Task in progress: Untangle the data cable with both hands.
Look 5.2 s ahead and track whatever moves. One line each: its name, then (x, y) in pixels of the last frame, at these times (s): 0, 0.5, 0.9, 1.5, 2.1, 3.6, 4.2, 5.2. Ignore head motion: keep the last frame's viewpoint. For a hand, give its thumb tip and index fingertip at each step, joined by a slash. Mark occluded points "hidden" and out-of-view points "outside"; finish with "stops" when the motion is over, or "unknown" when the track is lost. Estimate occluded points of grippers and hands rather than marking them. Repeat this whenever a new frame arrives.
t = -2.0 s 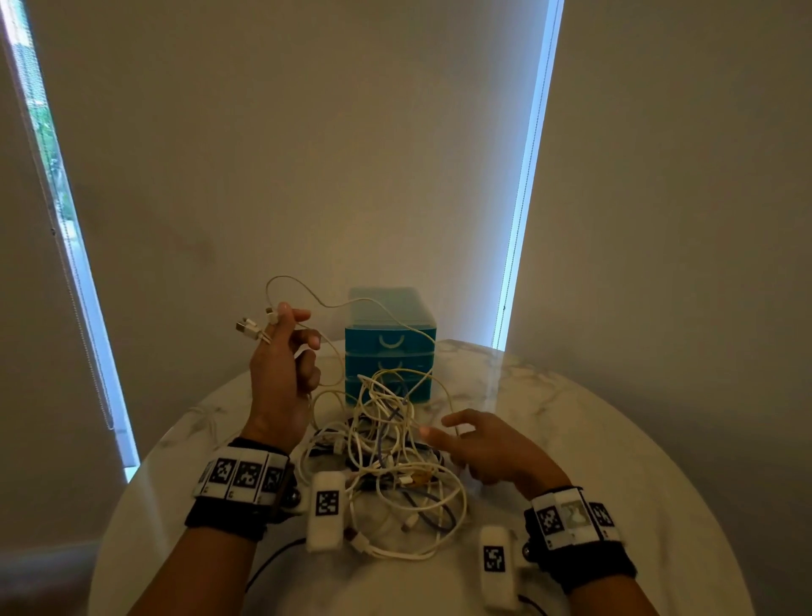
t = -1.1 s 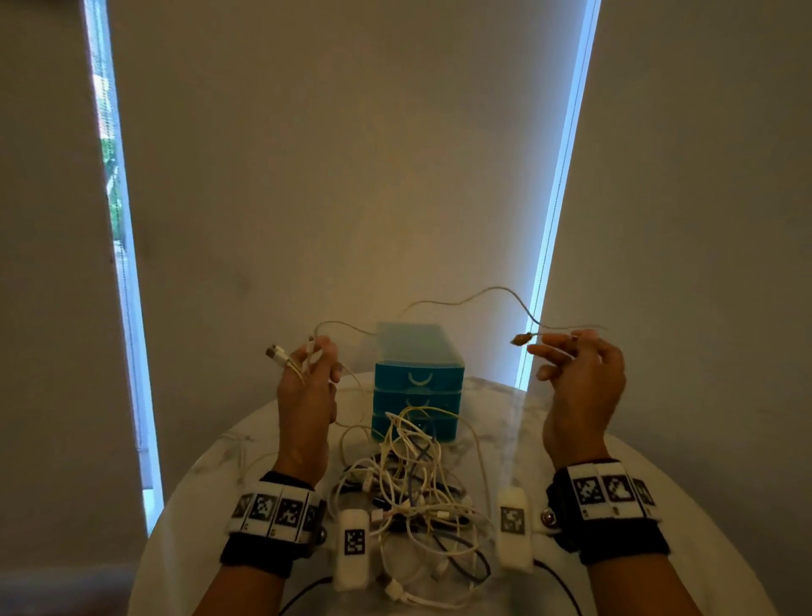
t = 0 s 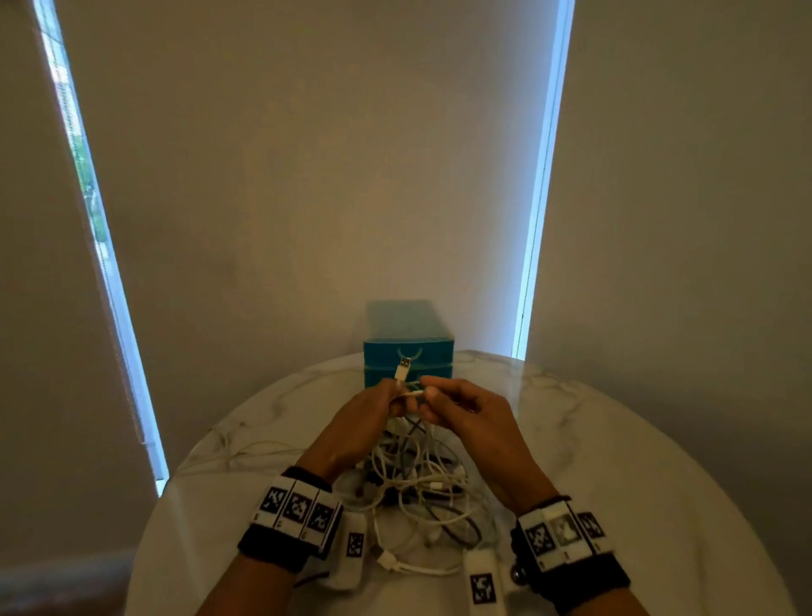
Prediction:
bunch of white USB cables: (403, 385) (411, 420) (337, 435) (353, 402) (369, 369) (449, 403) (404, 353) (484, 377)
tangle of white and dark cables: (416, 483) (422, 485) (408, 468) (391, 467) (402, 468) (426, 471) (431, 458) (423, 473)
left hand: (394, 379)/(408, 412) (434, 403)/(450, 423) (367, 442)/(348, 452) (266, 349)/(263, 345) (362, 332)/(362, 392) (470, 397)/(476, 432) (418, 328)/(440, 366) (515, 383)/(499, 423)
right hand: (435, 390)/(428, 377) (438, 396)/(439, 390) (458, 383)/(463, 378) (387, 390)/(395, 384) (427, 418)/(425, 415) (532, 359)/(513, 335) (473, 386)/(472, 368) (460, 405)/(445, 403)

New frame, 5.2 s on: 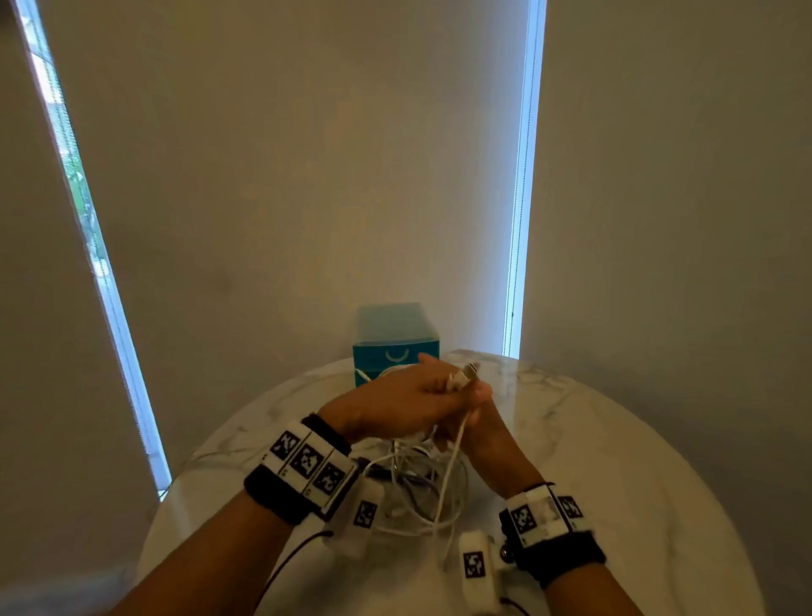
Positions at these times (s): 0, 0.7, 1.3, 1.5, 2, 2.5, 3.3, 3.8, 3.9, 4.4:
bunch of white USB cables: (459, 380) (399, 373) (381, 378) (384, 365) (376, 337) (390, 358) (361, 333) (372, 355) (395, 384) (436, 501)
tangle of white and dark cables: (412, 472) (429, 454) (431, 457) (431, 462) (429, 467) (428, 472) (430, 480) (432, 477) (432, 479) (450, 446)
left hand: (486, 384)/(475, 422) (424, 378)/(412, 391) (406, 385)/(398, 384) (404, 386)/(403, 367) (410, 345)/(409, 359) (419, 355)/(420, 380) (390, 317)/(400, 342) (410, 336)/(413, 361) (451, 382)/(414, 375) (476, 559)/(480, 561)
right hand: (442, 406)/(430, 405) (477, 355)/(468, 343) (502, 346)/(503, 324) (474, 365)/(470, 345) (445, 376)/(439, 374) (469, 353)/(439, 365) (453, 368)/(433, 375) (448, 376)/(432, 383) (459, 368)/(443, 372) (480, 362)/(475, 381)

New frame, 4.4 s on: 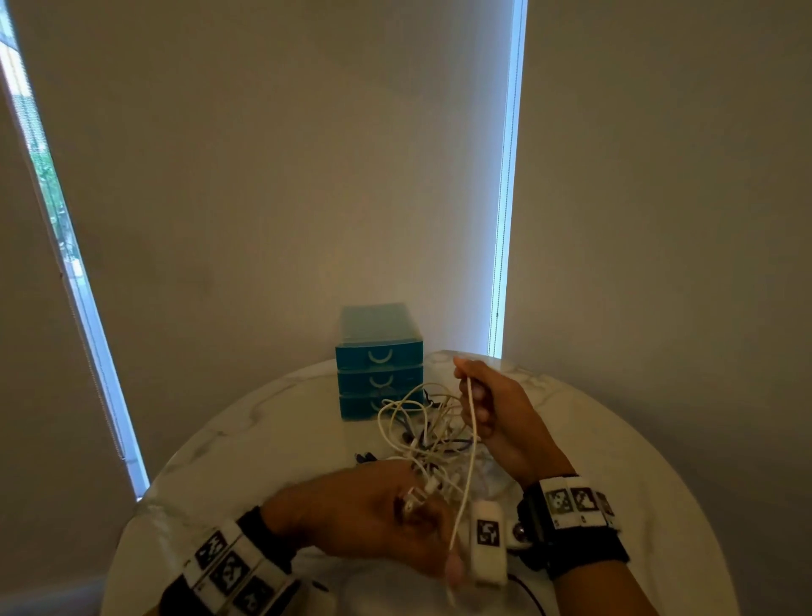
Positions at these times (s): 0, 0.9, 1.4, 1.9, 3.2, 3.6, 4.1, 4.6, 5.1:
bunch of white USB cables: (414, 500) (388, 376) (348, 375) (304, 376) (307, 377) (286, 362) (233, 378) (239, 378) (301, 368)
tangle of white and dark cables: (429, 445) (411, 463) (404, 470) (383, 473) (402, 460) (393, 465) (414, 460) (408, 479) (393, 479)
left hand: (453, 558)/(457, 560) (427, 369)/(432, 376) (387, 355)/(399, 373) (330, 342)/(356, 344) (341, 359)/(347, 385) (292, 333)/(320, 347) (201, 351)/(223, 371) (210, 348)/(237, 365) (314, 344)/(331, 381)
right hand: (461, 360)/(455, 379) (474, 342)/(454, 342) (449, 364)/(428, 354) (361, 367)/(359, 372) (381, 356)/(375, 353) (353, 381)/(341, 392) (429, 341)/(444, 347) (369, 437)/(367, 442) (350, 407)/(334, 410)

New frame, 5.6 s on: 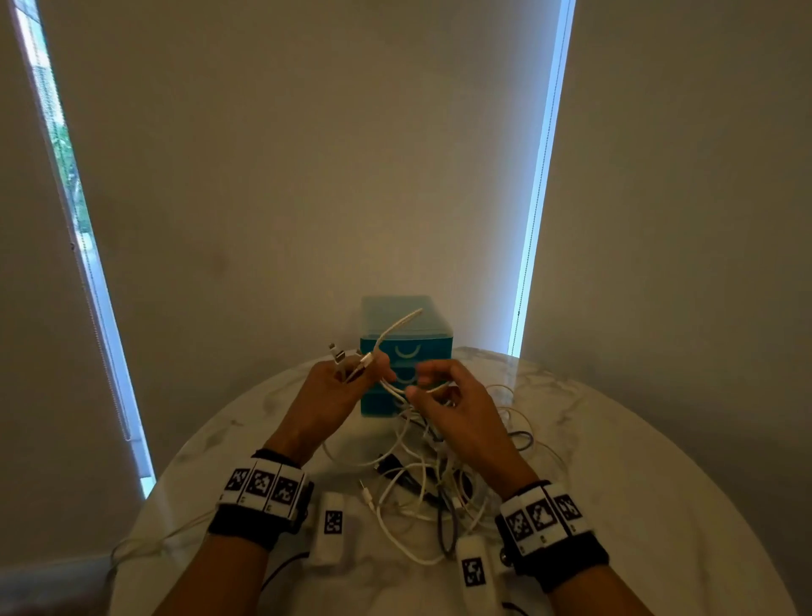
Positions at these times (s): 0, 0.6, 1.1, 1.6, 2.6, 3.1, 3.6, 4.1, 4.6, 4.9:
bunch of white USB cables: (349, 365) (324, 355) (380, 401) (307, 356) (297, 349) (175, 323) (73, 298) (346, 392) (364, 381) (372, 396)
left hand: (380, 355)/(388, 377) (346, 337)/(361, 353) (419, 422)/(408, 430) (333, 332)/(342, 353) (325, 323)/(336, 344) (222, 330)/(223, 296) (115, 282)/(127, 297) (367, 423)/(360, 416) (406, 383)/(389, 398) (409, 382)/(406, 413)
right hand: (412, 386)/(420, 369) (502, 357)/(492, 370) (448, 373)/(440, 380) (492, 360)/(466, 375) (402, 342)/(395, 369) (630, 312)/(608, 288) (306, 322)/(283, 323) (358, 396)/(367, 375) (428, 375)/(426, 368) (421, 468)/(406, 438)

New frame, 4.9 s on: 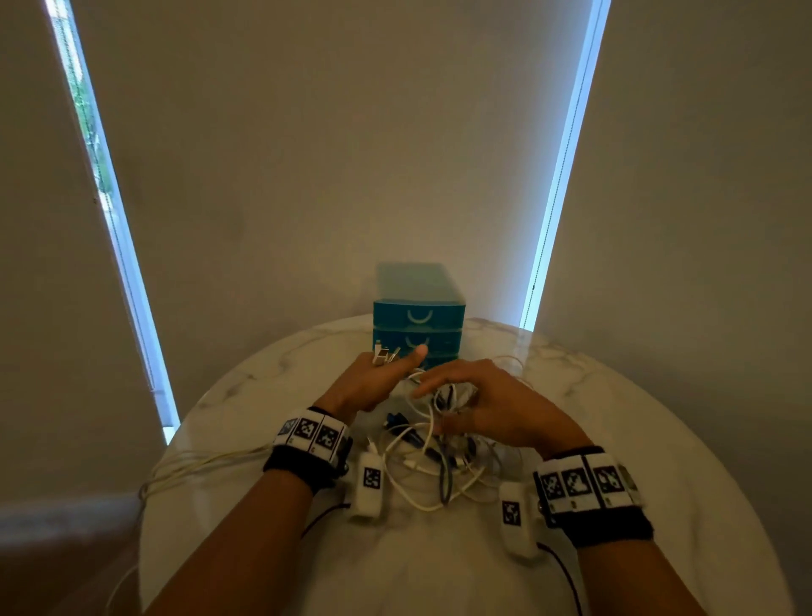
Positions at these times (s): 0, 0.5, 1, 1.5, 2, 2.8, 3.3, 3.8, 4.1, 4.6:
bunch of white USB cables: (384, 357) (388, 369) (364, 341) (357, 338) (355, 338) (346, 341) (364, 341) (303, 332) (292, 332) (340, 333)
tangle of white and dark cables: (441, 442) (454, 432) (455, 447) (452, 443) (451, 430) (443, 425) (458, 430) stops
left hand: (422, 345)/(417, 375) (432, 370)/(433, 396) (387, 326)/(392, 352) (382, 325)/(392, 346) (376, 321)/(405, 339) (353, 306)/(377, 342) (398, 329)/(400, 350) (294, 303)/(320, 318) (277, 306)/(305, 314) (385, 321)/(381, 326)
right hand: (430, 426)/(416, 397) (468, 346)/(479, 343) (392, 403)/(405, 393) (403, 376)/(408, 363) (466, 317)/(472, 308) (467, 245)/(449, 250) (412, 345)/(408, 355) (366, 443)/(358, 420) (422, 391)/(414, 364) (448, 366)/(441, 356)

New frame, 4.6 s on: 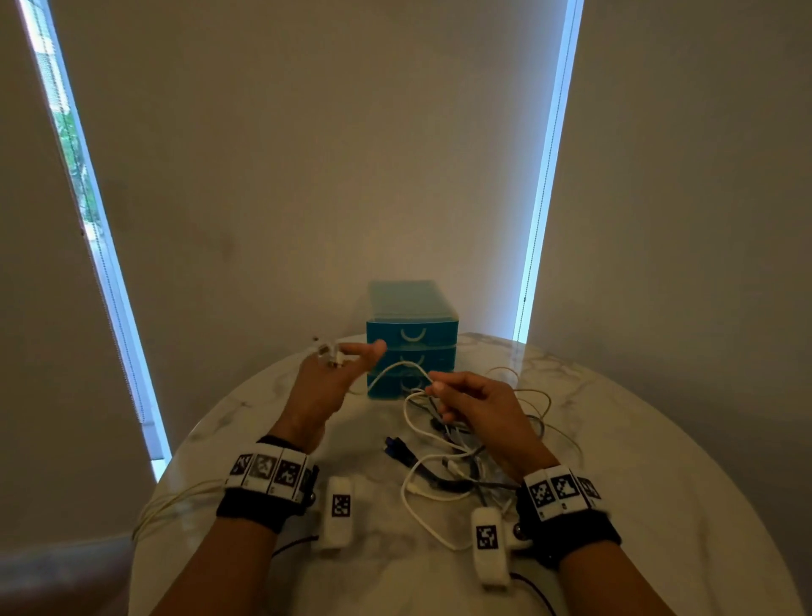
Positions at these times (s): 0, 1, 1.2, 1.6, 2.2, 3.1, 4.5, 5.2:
bunch of white USB cables: (332, 356) (289, 344) (310, 347) (370, 361) (280, 346) (332, 347) (330, 342) (359, 357)
tangle of white and dark cables: (457, 455) (463, 463) (462, 456) (456, 460) (424, 457) (426, 466) (433, 458) (444, 456)
left hand: (378, 341)/(374, 347) (310, 305)/(315, 314) (350, 333)/(340, 322) (417, 353)/(414, 364) (319, 312)/(319, 323) (372, 325)/(375, 328) (354, 325)/(375, 335) (397, 340)/(409, 359)
right hand: (443, 384)/(435, 373) (445, 400)/(450, 393) (489, 349)/(493, 346) (435, 373)/(439, 362) (477, 378)/(470, 352) (400, 380)/(397, 370) (431, 365)/(428, 354) (470, 358)/(456, 363)

